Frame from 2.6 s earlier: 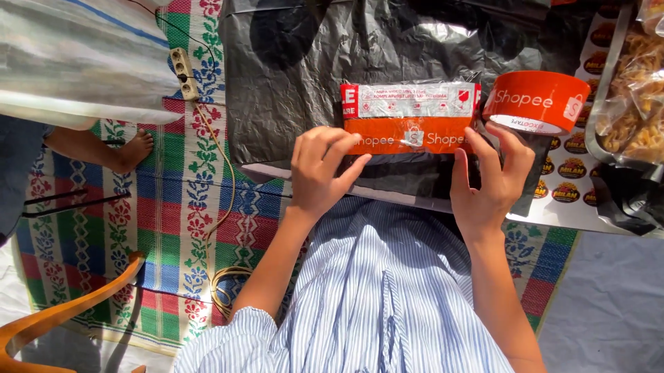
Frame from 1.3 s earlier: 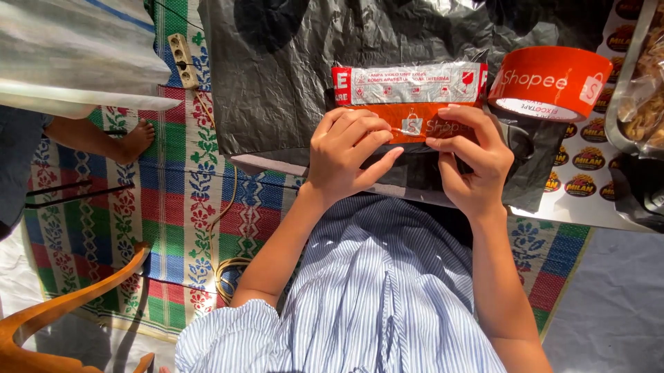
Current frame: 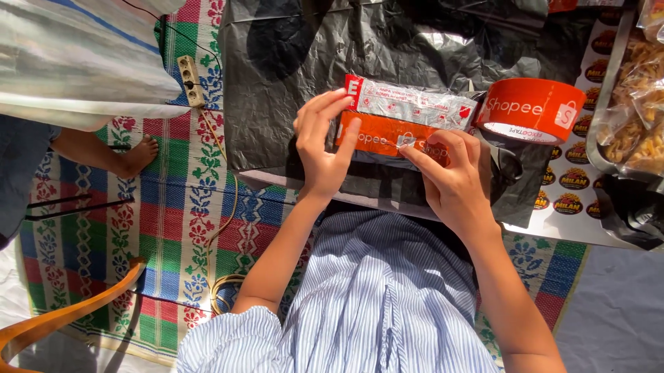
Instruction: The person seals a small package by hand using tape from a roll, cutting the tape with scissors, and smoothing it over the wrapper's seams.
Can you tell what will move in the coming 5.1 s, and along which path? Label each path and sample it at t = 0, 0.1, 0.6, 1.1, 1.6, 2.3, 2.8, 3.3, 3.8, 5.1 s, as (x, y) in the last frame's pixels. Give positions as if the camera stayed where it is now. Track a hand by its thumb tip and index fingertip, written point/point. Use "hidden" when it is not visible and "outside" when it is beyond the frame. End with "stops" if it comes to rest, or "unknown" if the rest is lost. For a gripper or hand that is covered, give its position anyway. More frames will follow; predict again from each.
left hand: (361, 121)/(352, 99) (350, 111)/(337, 94) (354, 106)/(341, 85) (354, 105)/(341, 85) (354, 106)/(341, 85) (346, 102)/(341, 83) (342, 103)/(339, 89) (353, 106)/(340, 91) stops
right hand: (425, 160)/(405, 149) (423, 159)/(405, 147) (401, 147)/(380, 132) (386, 133)/(377, 124) (389, 128)/(375, 108) (389, 132)/(370, 121) (391, 132)/(355, 122) (390, 128)/(366, 114) (384, 130)/(370, 121) (393, 130)/(376, 112)

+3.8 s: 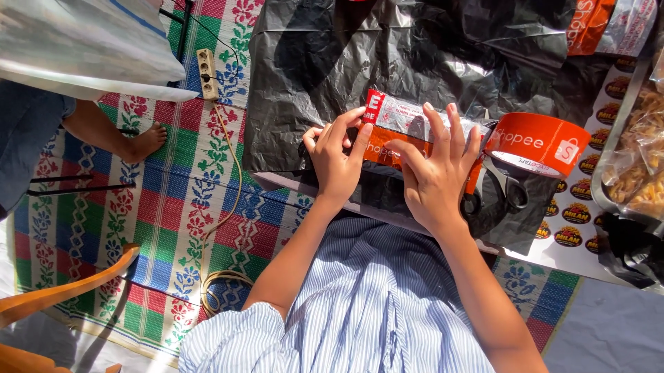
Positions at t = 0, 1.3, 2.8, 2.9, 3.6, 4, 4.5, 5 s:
right hand: (401, 153)/(389, 143) (409, 153)/(396, 136) (420, 158)/(416, 144) (428, 165)/(425, 148) (465, 188)/(456, 168) (461, 182)/(453, 158) (458, 188)/(447, 160) (464, 198)/(457, 176)

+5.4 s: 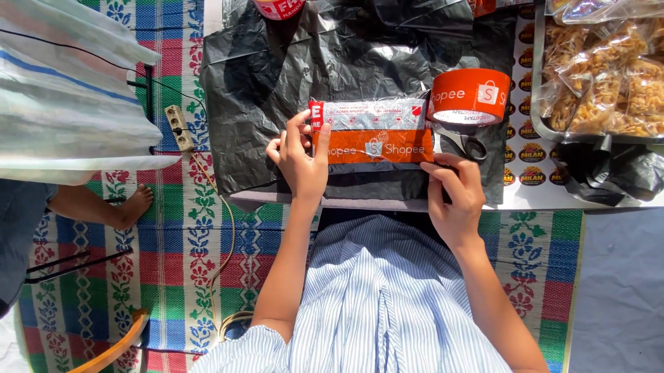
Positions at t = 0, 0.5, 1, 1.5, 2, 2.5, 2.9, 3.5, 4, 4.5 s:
small black package with orange and fragile tape: (371, 135) (351, 130) (352, 132) (414, 138) (356, 132) (343, 122) (361, 117) (348, 91) (342, 95) (389, 117)
orange Shopee tape roll: (470, 97) (470, 97) (470, 97) (470, 97) (470, 97) (465, 98) (493, 47) (486, 49) stops
black-handled scissors: (451, 140) (451, 140) (451, 140) (451, 140) (451, 140) (451, 140) (451, 140) (451, 140) (468, 130) (479, 116)
left hand: (329, 126)/(310, 116) (308, 127)/(286, 112) (308, 133)/(296, 119) (344, 123)/(348, 110) (295, 126)/(301, 130) (289, 111)/(295, 114) (308, 102)/(315, 103) (287, 92)/(294, 95) (291, 84)/(295, 87) (344, 104)/(324, 81)
right hand: (438, 172)/(423, 164) (443, 166)/(431, 160) (445, 162)/(439, 156) (482, 135)/(464, 114) (516, 120)/(544, 91) (468, 107)/(487, 70) (476, 80)/(504, 61) (454, 115)/(459, 100) (465, 147)/(472, 122) (472, 137)/(466, 124)

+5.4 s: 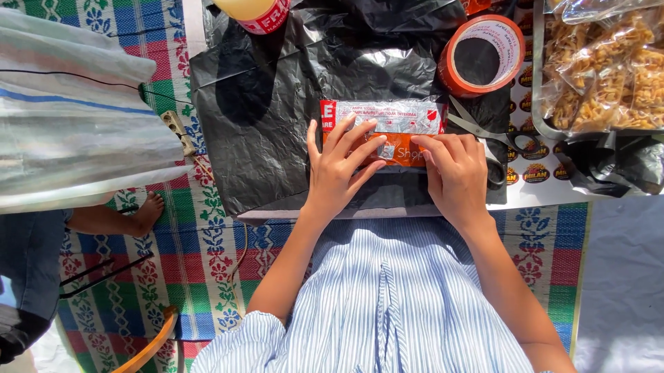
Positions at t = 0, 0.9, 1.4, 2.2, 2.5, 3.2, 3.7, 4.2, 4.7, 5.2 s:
small black package with orange and fragile tape: (383, 136) (381, 135) (382, 135) (382, 137) (381, 136) (382, 137) (380, 136) (379, 137) (380, 136) (365, 137)
black plastic sheet: (287, 119) (287, 119) (287, 119) (287, 119) (287, 119) (287, 119) (287, 119) (287, 119) (289, 129) (249, 123)
left hand: (383, 163)/(385, 139) (391, 162)/(393, 159) (391, 162)/(395, 161) (395, 162)/(396, 160) (392, 161)/(394, 159) (341, 141)/(340, 139) (365, 159)/(370, 139) (368, 163)/(376, 142) (333, 142)/(335, 112) (272, 130)/(245, 103)
right hand: (427, 151)/(417, 136) (403, 162)/(401, 156) (403, 164)/(404, 152) (400, 167)/(404, 145) (401, 168)/(404, 147) (410, 164)/(397, 156) (405, 165)/(384, 155) (394, 161)/(374, 152) (399, 160)/(372, 151) (365, 148)/(349, 142)

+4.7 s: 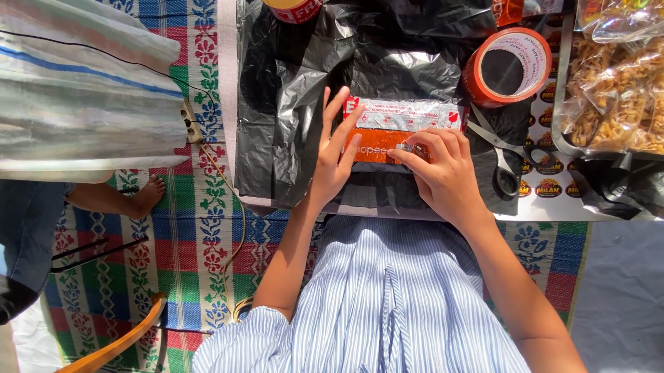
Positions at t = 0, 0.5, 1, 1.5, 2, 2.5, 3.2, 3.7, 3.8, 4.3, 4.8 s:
small black package with orange and fragile tape: (402, 135) (390, 133) (383, 137) (399, 136) (402, 130) (404, 135) (404, 138) (410, 147) (411, 148) (405, 140) (409, 141)
black plastic sheet: (320, 114) (255, 114) (275, 118) (300, 116) stops
left hand: (358, 133)/(365, 104) (297, 117)/(275, 87) (247, 131)/(213, 112) (332, 131)/(334, 137) (339, 127)/(338, 128) (364, 141)/(353, 118) (360, 141)/(353, 118) (372, 152)/(360, 122) (373, 153)/(361, 123) (364, 142)/(361, 124) (373, 145)/(369, 130)
right hand: (417, 161)/(392, 148) (388, 144)/(373, 136) (407, 133)/(396, 121) (484, 144)/(479, 136) (463, 153)/(465, 137) (475, 141)/(469, 129) (466, 137)/(457, 139) (430, 145)/(480, 98) (429, 145)/(477, 98) (436, 138)/(482, 108) (413, 155)/(402, 148)

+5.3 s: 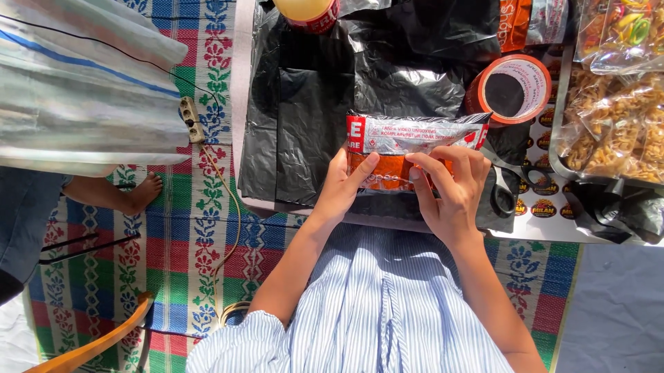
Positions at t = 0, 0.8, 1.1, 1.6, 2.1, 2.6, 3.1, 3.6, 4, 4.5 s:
small black package with orange and fragile tape: (415, 153) (411, 144) (408, 140) (407, 129) (412, 128) (406, 135) (410, 137) (454, 126) (404, 131) (404, 136)
left hand: (380, 154)/(376, 142) (376, 145)/(374, 133) (372, 141)/(367, 130) (372, 137)/(367, 124) (356, 139)/(359, 123) (353, 146)/(351, 124) (355, 135)/(359, 130) (371, 149)/(369, 112) (379, 152)/(409, 144) (339, 142)/(379, 138)
right hand: (415, 168)/(410, 154) (413, 164)/(411, 147) (405, 173)/(398, 166) (383, 184)/(379, 161) (486, 161)/(495, 136) (485, 140)/(484, 136) (489, 140)/(484, 143) (483, 177)/(490, 182) (375, 197)/(377, 187) (464, 166)/(490, 138)

